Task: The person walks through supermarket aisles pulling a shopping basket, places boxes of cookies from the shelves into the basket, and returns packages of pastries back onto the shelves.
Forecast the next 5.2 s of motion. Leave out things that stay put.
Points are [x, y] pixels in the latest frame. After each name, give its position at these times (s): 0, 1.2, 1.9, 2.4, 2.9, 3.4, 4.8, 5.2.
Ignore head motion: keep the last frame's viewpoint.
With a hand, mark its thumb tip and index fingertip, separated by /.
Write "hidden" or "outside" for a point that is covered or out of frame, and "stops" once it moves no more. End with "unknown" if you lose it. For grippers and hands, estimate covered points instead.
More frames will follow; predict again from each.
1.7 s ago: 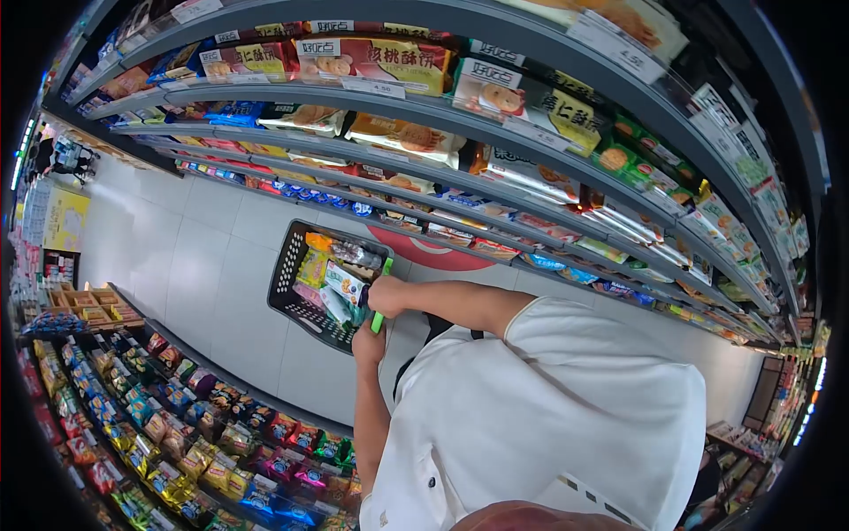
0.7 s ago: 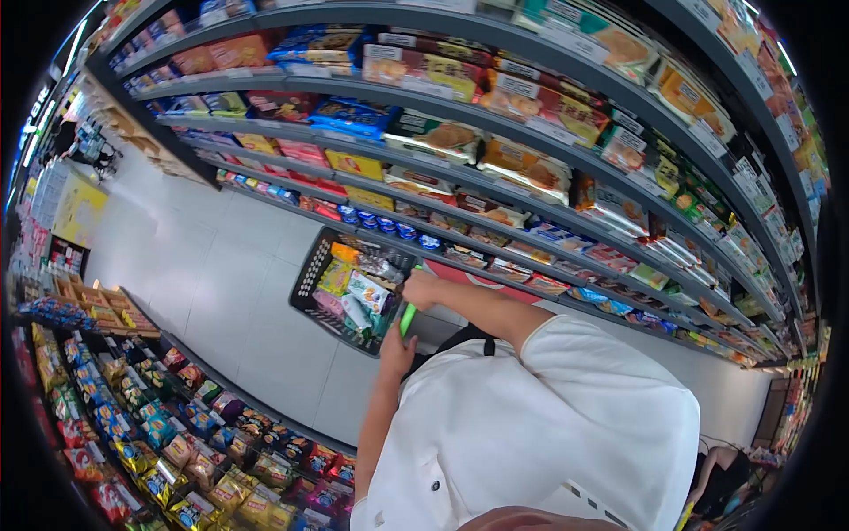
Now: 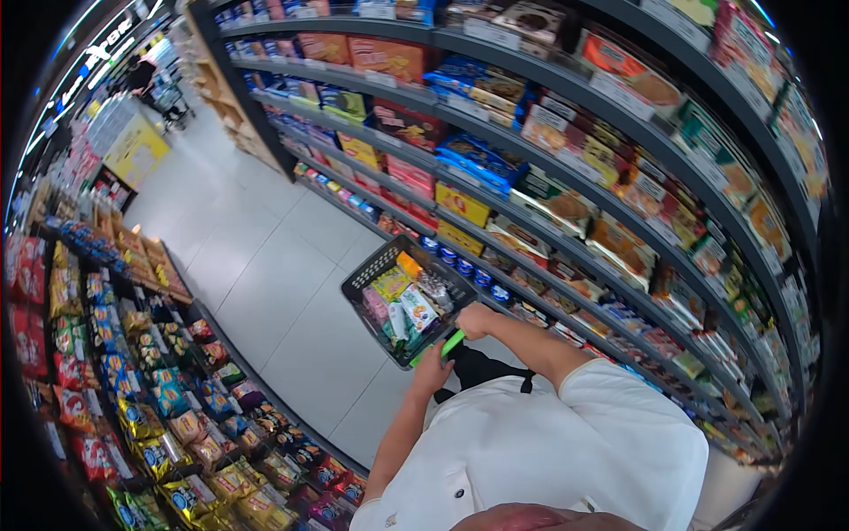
black shopping basket with green handle: [405, 300] [329, 223] [291, 214] [272, 193] [257, 173] [236, 175] [214, 151] [213, 146]
left hand: [452, 362]/[442, 341] [362, 267]/[357, 262] [322, 251]/[320, 245] [297, 224]/[295, 221] [277, 197]/[272, 198] [259, 189]/[257, 189] [223, 168]/[223, 169] [218, 163]/[216, 166]
right hand: [469, 332]/[469, 329] [378, 245]/[378, 244] [339, 228]/[340, 227] [312, 203]/[314, 203] [285, 185]/[287, 185] [268, 176]/[270, 175] [229, 158]/[231, 158] [224, 155]/[225, 155]

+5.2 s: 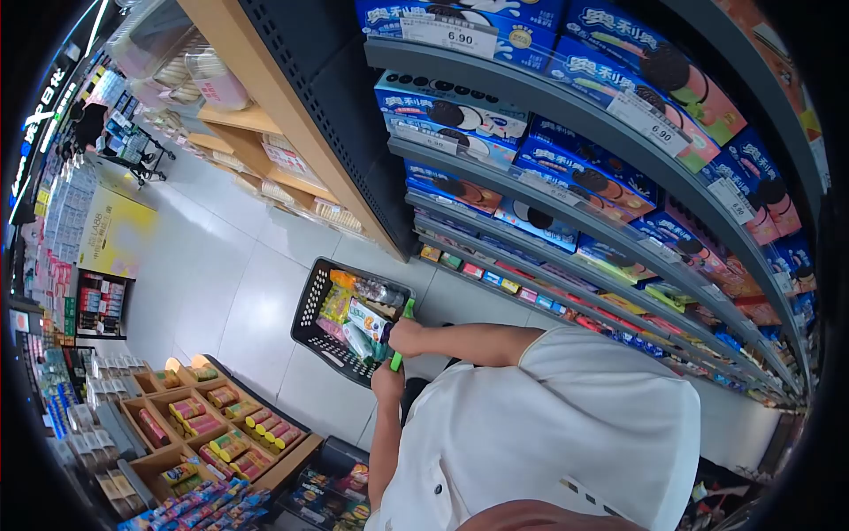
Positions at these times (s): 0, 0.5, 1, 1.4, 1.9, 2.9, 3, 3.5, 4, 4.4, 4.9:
black shopping basket with green handle: [350, 321] [319, 316] [306, 312] [309, 309] [313, 308] [315, 308] [315, 308] [312, 310] stops
blue and brown Oreo cookie box: [454, 187] [454, 187] [454, 187] [454, 187] [454, 187] [446, 187] [446, 185] [442, 187] [409, 255] [373, 299] [366, 298]
left hand: [400, 362]/[394, 365] [367, 354]/[361, 355] [351, 353]/[344, 355] [349, 350]/[344, 351] [349, 349]/[345, 351] [349, 349]/[343, 351] [349, 349]/[344, 352] [349, 349]/[343, 351] [348, 335]/[332, 315] [325, 303]/[328, 294] [320, 303]/[337, 298]
right hand: [408, 347]/[407, 345] [371, 336]/[371, 334] [350, 344]/[348, 338] [351, 343]/[348, 336] [357, 330]/[352, 309] [480, 213]/[485, 187] [479, 211]/[483, 188] [476, 211]/[477, 184] [438, 276]/[446, 253] [423, 281]/[410, 277] [409, 296]/[402, 276]

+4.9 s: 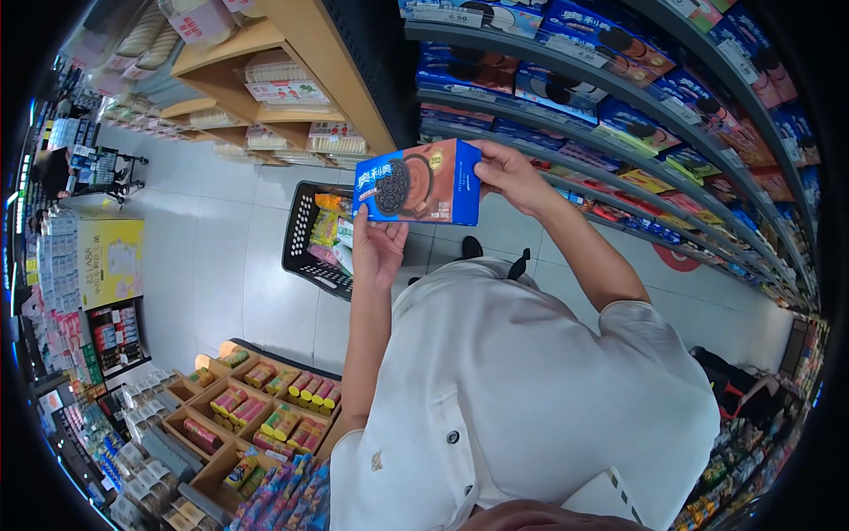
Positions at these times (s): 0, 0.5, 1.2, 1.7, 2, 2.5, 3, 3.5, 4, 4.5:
black shopping basket with green handle: [329, 239] [329, 239] [311, 255] [310, 255] [308, 253] [316, 247] [322, 249] [303, 238] [284, 242] [261, 242]
blue and brown Oreo cookie box: [417, 183] [412, 208] [318, 234] [320, 240] [306, 224] stops
left hand: [361, 206]/[377, 198] [370, 215]/[366, 204] [386, 263]/[378, 265] [390, 266]/[384, 268] [387, 265]/[381, 266] [393, 267]/[386, 269] [388, 282]/[384, 283] [367, 264]/[364, 265] [337, 253]/[334, 253] [308, 242]/[306, 244]
right hand: [472, 161]/[455, 148] [476, 184]/[457, 175] [329, 220]/[340, 217] [341, 239]/[343, 230] [337, 253]/[336, 246] [364, 262]/[384, 253] [396, 269]/[396, 264] [369, 249]/[369, 246] [335, 234]/[336, 231] [302, 227]/[303, 225]

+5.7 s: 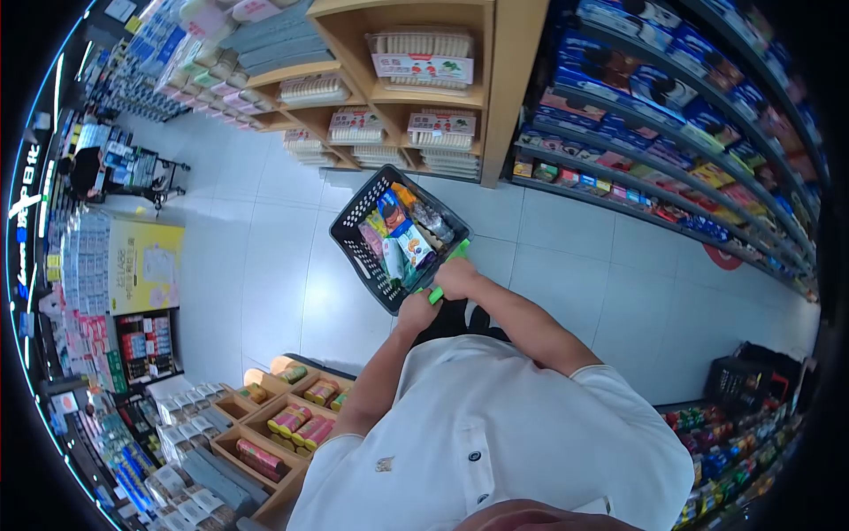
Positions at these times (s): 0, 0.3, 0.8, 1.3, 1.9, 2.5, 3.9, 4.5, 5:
black shopping basket with green handle: [399, 239] [428, 258] [434, 277] [438, 289] [458, 285] [502, 267] [627, 236] [682, 255] [709, 267]
left hand: [441, 301]/[431, 299] [447, 337]/[437, 333] [422, 363]/[423, 360] [389, 340]/[390, 339] [395, 307]/[396, 307] [424, 279]/[422, 280] [571, 232]/[567, 232] [638, 229]/[636, 230] [679, 231]/[677, 230]
right hand: [450, 291]/[451, 287] [459, 332]/[461, 329] [436, 371]/[442, 368] [394, 356]/[403, 357] [394, 330]/[402, 330] [418, 302]/[426, 303] [566, 246]/[567, 253] [642, 242]/[639, 248] [684, 242]/[680, 248]

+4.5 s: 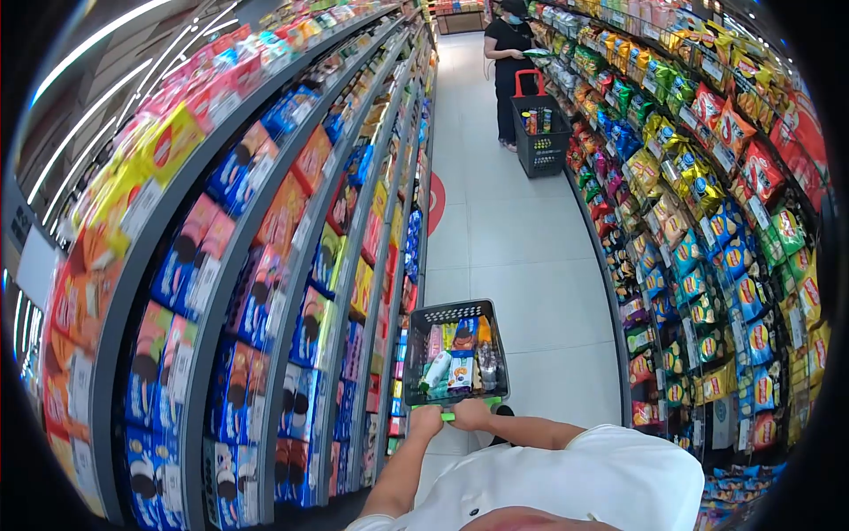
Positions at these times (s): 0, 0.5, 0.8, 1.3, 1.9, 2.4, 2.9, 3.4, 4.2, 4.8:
black shopping basket with green handle: [455, 353] [459, 292] [449, 260] [443, 230] [456, 185] [462, 159] [458, 134] [450, 119] [456, 98] [450, 86]
left hand: [439, 417]/[441, 416] [430, 353]/[430, 353] [429, 314]/[431, 313] [433, 271]/[434, 274] [438, 219]/[440, 221] [438, 191]/[440, 192] [442, 156]/[442, 158] [445, 137]/[446, 140] [448, 112]/[448, 114] [445, 97]/[446, 99]
right hand: [453, 422]/[459, 418] [442, 353]/[448, 352] [438, 311]/[446, 310] [445, 275]/[452, 274] [451, 219]/[454, 221] [452, 183]/[455, 187] [453, 153]/[455, 157] [454, 136]/[457, 138] [456, 111]/[458, 114] [452, 98]/[455, 100]

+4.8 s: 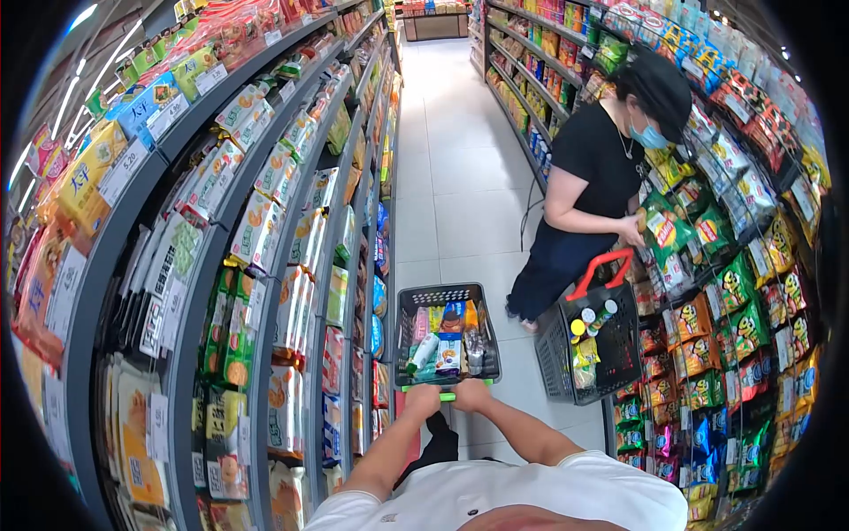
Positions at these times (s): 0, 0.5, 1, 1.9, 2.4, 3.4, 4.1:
black shopping basket with green handle: [447, 336] [431, 289] [433, 242] [436, 167] [429, 145] [448, 109] [437, 91]
left hand: [435, 398]/[437, 397] [431, 348]/[431, 348] [429, 290]/[430, 292] [424, 201]/[425, 203] [420, 172]/[422, 174] [434, 127]/[428, 127] [437, 106]/[433, 108]
right hand: [452, 402]/[459, 398] [444, 351]/[452, 349] [441, 290]/[448, 290] [435, 197]/[439, 200] [429, 171]/[435, 174] [437, 125]/[440, 129] [441, 103]/[445, 105]

